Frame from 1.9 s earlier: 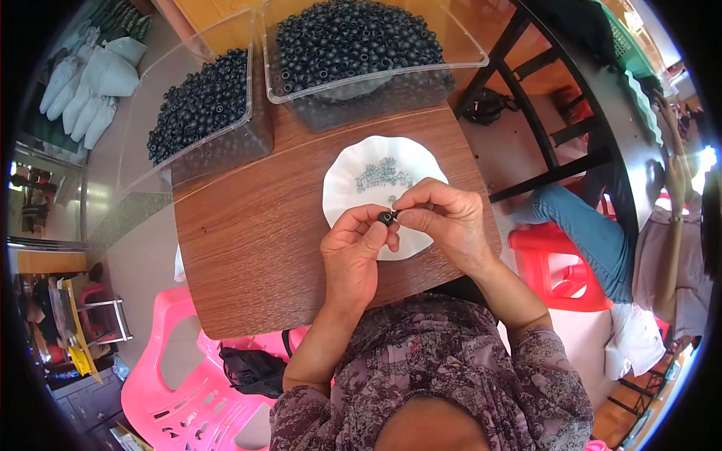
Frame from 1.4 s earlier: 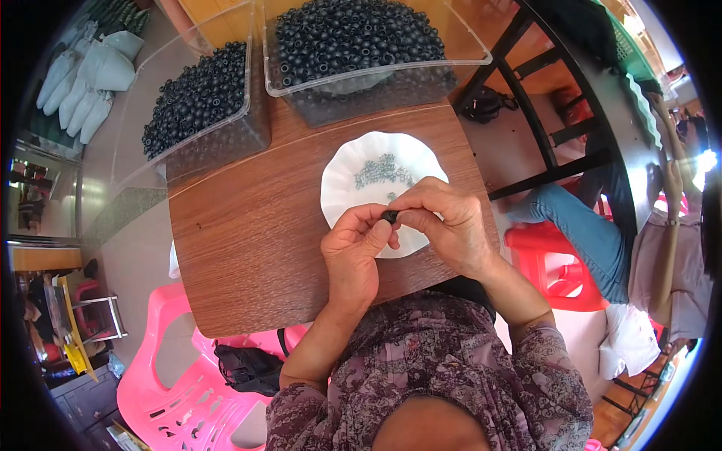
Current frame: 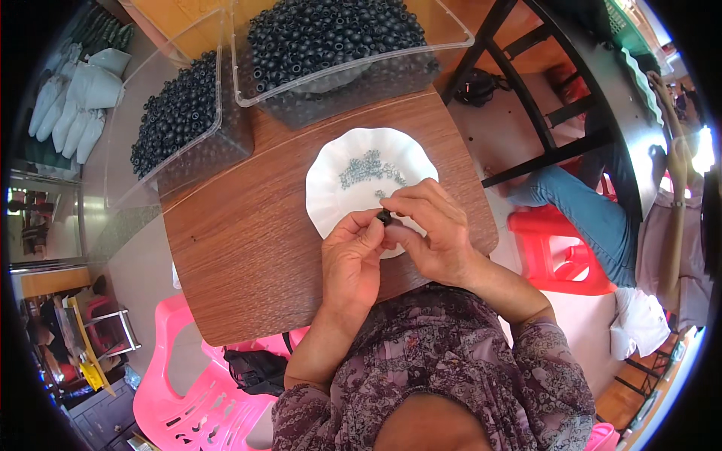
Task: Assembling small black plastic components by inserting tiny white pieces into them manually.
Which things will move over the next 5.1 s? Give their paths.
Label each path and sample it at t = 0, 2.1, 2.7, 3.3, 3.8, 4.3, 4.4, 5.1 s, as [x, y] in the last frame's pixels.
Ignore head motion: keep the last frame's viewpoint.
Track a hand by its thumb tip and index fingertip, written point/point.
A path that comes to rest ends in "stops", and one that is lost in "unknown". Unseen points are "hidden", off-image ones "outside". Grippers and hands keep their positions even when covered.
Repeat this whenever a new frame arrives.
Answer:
black round plastic shell: [384, 216] [197, 173] hidden hidden hidden hidden hidden hidden
left hand: [375, 220]/[382, 212] [219, 183]/[205, 171] [207, 148]/[187, 123] [341, 218]/[348, 205] [350, 219]/[351, 218] [370, 221]/[365, 206] [371, 221]/[364, 201] [362, 208]/[369, 196]
right hand: [398, 223]/[393, 204] [407, 194]/[401, 179] [383, 209]/[377, 196] [376, 213]/[369, 204] [387, 215]/[383, 204] [381, 216]/[376, 205] [382, 215]/[377, 203] [388, 217]/[389, 203]

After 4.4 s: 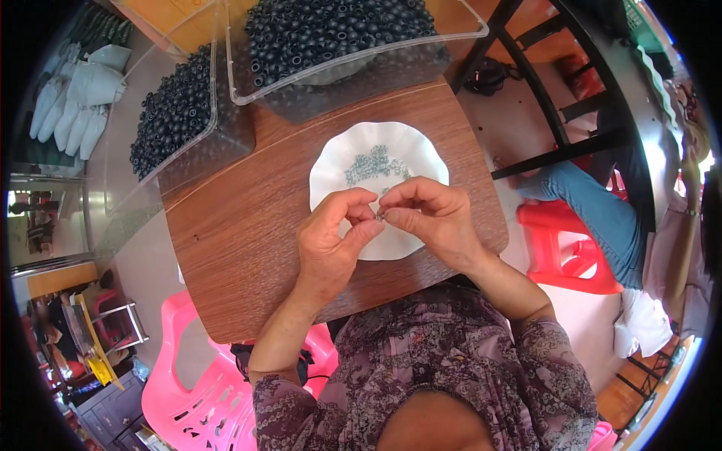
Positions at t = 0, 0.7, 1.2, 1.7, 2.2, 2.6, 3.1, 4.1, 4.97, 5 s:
tiny silvery spring: [380, 214] [385, 218] hidden hidden hidden hidden [393, 208] [389, 214] hidden hidden
black round plastic shell: hidden hidden hidden hidden hidden [328, 151] [367, 205] [384, 211] stops
left hand: [379, 222]/[371, 201] [369, 208]/[376, 195] [384, 231]/[386, 219] [290, 47]/[288, 43] [290, 56]/[286, 52] [321, 138]/[334, 134] [360, 209]/[368, 192] [381, 216]/[382, 202] [380, 208]/[387, 195] [380, 209]/[387, 196]
right hand: [390, 216]/[385, 203] [397, 219]/[397, 205] [410, 204]/[404, 190] [412, 200]/[415, 195] [416, 198]/[419, 192] [410, 198]/[409, 191] [402, 212]/[401, 200] [392, 218]/[395, 206] [401, 212]/[397, 206] [402, 211]/[397, 207]

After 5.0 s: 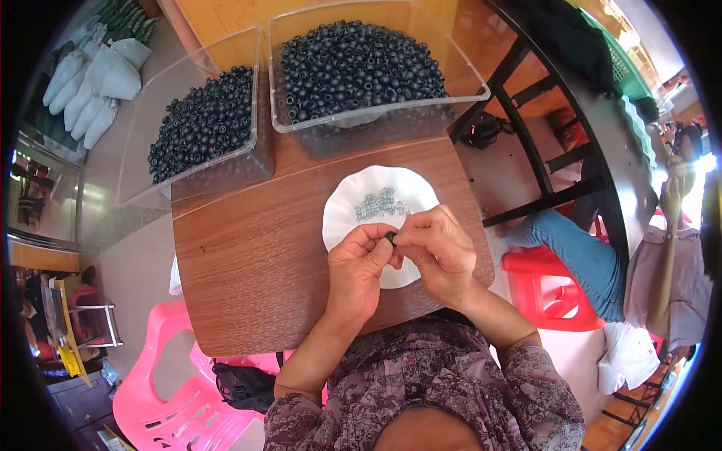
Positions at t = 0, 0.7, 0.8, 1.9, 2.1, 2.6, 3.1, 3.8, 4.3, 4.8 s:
black round plastic shell: [390, 237] [383, 230] [381, 228] [379, 223] [376, 222] [371, 223] [383, 236] [396, 248] [400, 248] [402, 249]
small black plastic plunger: hidden hidden hidden hidden hidden [401, 157] [396, 229] [403, 246] [410, 245] hidden
left hand: [388, 239]/[394, 229] [379, 232]/[387, 224] [374, 229]/[383, 222] [372, 224]/[379, 218] [369, 223]/[377, 217] [363, 225]/[371, 217] [374, 238]/[384, 230] [393, 252]/[397, 239] [396, 251]/[399, 240] [399, 253]/[402, 242]
right hand: [407, 241]/[404, 237] [405, 249]/[393, 229] [401, 235]/[394, 219] [360, 44]/[357, 43] [370, 46]/[367, 45] [406, 149]/[396, 146] [403, 235]/[400, 222] [410, 251]/[407, 240] [418, 247]/[415, 238] [424, 254]/[414, 241]

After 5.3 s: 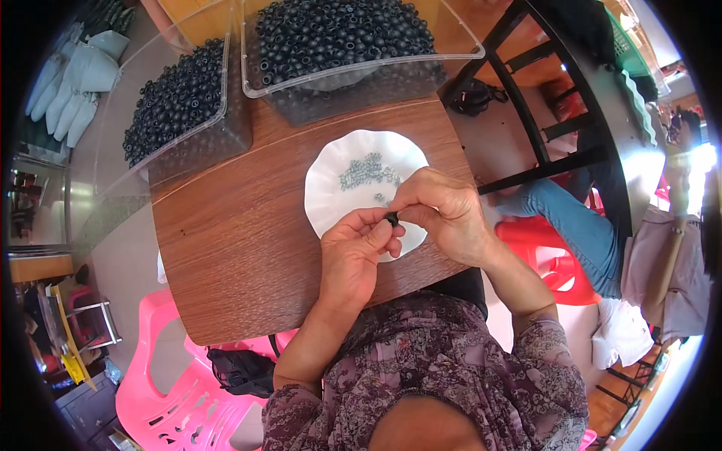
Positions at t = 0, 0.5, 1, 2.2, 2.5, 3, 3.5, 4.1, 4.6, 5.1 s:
black round plastic shell: [391, 219] [388, 210] [392, 208] [391, 210] [391, 207] [252, 200] hidden hidden hidden hidden
left hand: [385, 221]/[389, 212] [381, 214]/[385, 207] [382, 212]/[388, 203] [377, 211]/[382, 208] [375, 208]/[381, 205] [260, 202]/[248, 188] [151, 114]/[137, 98] [270, 135]/[260, 102] [314, 92]/[322, 70] [338, 48]/[343, 48]
right hand: [403, 214]/[400, 205] [398, 226]/[394, 201] [402, 217]/[402, 195] [394, 218]/[398, 200] [394, 216]/[397, 197] [417, 202]/[415, 186] [384, 198]/[379, 185] [379, 194]/[372, 186] [372, 209]/[366, 202] [377, 208]/[379, 202]

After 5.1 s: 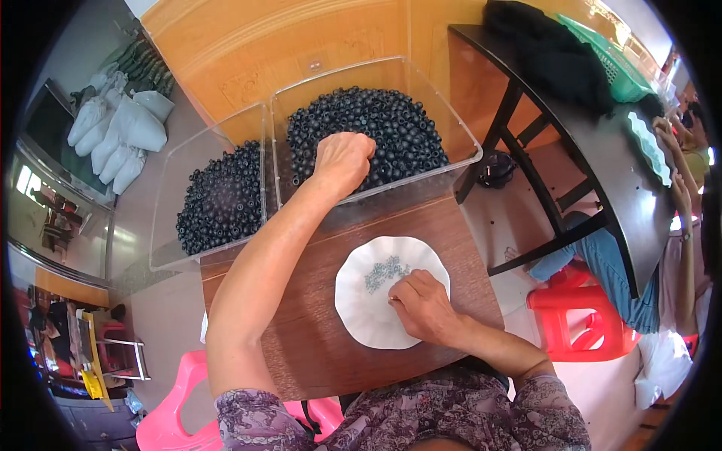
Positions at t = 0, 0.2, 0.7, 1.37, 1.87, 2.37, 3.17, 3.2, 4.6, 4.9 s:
black round plastic shell: hidden hidden [347, 154] [384, 299] [391, 310] [389, 304] [386, 294] [384, 293] [375, 293] [385, 306]
small black plastic plunger: hidden hidden hidden hidden hidden hidden hidden hidden [383, 267] [395, 297]
left hand: [359, 159]/[363, 158] [354, 162]/[357, 162] [346, 167]/[349, 155] [380, 306]/[384, 288] [390, 315]/[392, 301] [380, 298]/[387, 288] [380, 299]/[388, 290] [380, 299]/[388, 290] [369, 296]/[378, 287] [380, 310]/[387, 299]
right hand: [398, 302]/[398, 298] [399, 303]/[400, 299] [405, 297]/[407, 293] [408, 304]/[409, 294] [409, 312]/[397, 305] [401, 314]/[383, 298] [342, 115]/[328, 113] [342, 115]/[328, 113] [390, 267]/[382, 256] [404, 301]/[395, 293]

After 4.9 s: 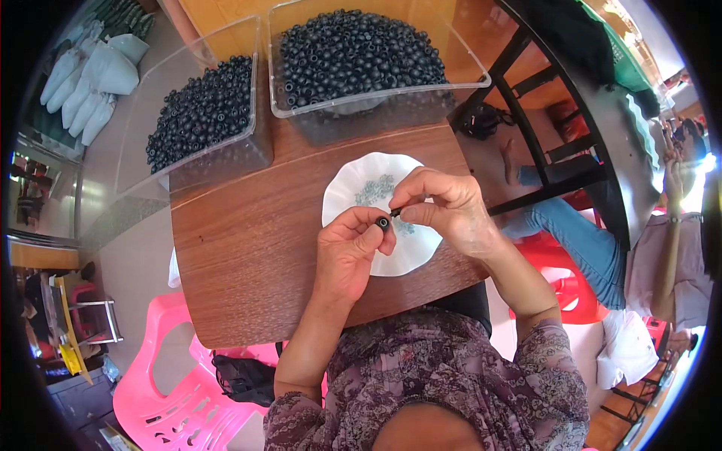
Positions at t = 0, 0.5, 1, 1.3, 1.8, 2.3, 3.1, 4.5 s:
black round plastic shell: [382, 223] [392, 234] [397, 230] [403, 226] [407, 224] [406, 232] [343, 239] hidden
small black plastic plunger: [396, 212] [398, 229] hidden hidden hidden hidden hidden hidden
left hand: [378, 226]/[384, 216] [390, 239]/[391, 225] [398, 236]/[395, 221] [401, 232]/[401, 218] [396, 226]/[403, 219] [390, 232]/[398, 227] [344, 240]/[342, 230] [386, 86]/[386, 79]
right hand: [404, 218]/[397, 206] [408, 229]/[404, 220] [410, 228]/[408, 220] [412, 231]/[411, 215] [412, 233]/[414, 211] [405, 239]/[414, 219] [403, 245]/[404, 217] [398, 227]/[394, 219]

